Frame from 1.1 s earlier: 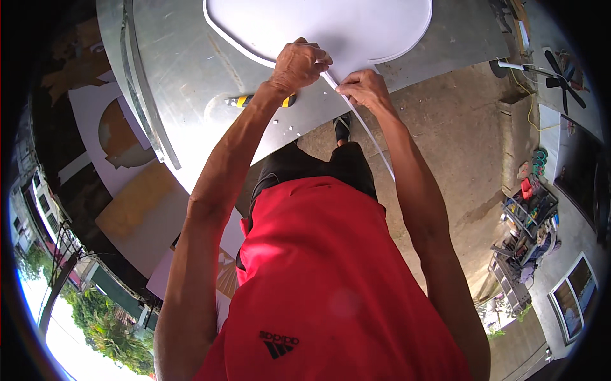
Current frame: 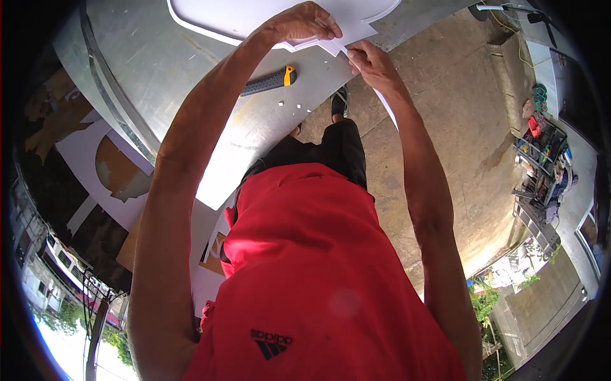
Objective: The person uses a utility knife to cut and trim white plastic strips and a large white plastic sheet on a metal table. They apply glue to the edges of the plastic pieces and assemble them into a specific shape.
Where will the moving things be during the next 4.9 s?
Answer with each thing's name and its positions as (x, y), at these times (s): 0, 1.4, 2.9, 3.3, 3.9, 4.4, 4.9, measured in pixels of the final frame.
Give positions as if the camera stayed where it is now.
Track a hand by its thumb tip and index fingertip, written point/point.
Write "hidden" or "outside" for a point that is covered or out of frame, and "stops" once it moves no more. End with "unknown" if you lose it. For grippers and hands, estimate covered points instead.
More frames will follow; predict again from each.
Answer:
long thin white plastic strip: (384, 102) (400, 108) (414, 135) (411, 129) (401, 115) (394, 103) (394, 104)
left hand: (338, 44)/(350, 35) (317, 34)/(322, 31) (311, 34)/(320, 33) (309, 33)/(318, 33) (308, 37)/(316, 34) stops

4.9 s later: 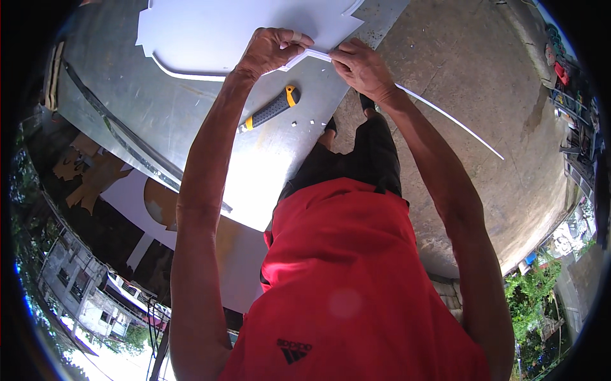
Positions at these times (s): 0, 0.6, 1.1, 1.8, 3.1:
long thin white plastic strip: (410, 92) (409, 94) (383, 81) (386, 79) (410, 94)
yellow and black utility knife: (269, 110) (269, 110) (269, 110) (269, 110) (331, 108)
left hand: (303, 48)/(310, 41) (319, 51)/(310, 40) (321, 56)/(315, 45) (331, 54)/(323, 45) (323, 53)/(315, 45)
right hand: (335, 62)/(334, 57) (335, 62)/(332, 55) (345, 30)/(342, 21) (315, 132)/(307, 131) (324, 105)/(331, 109)

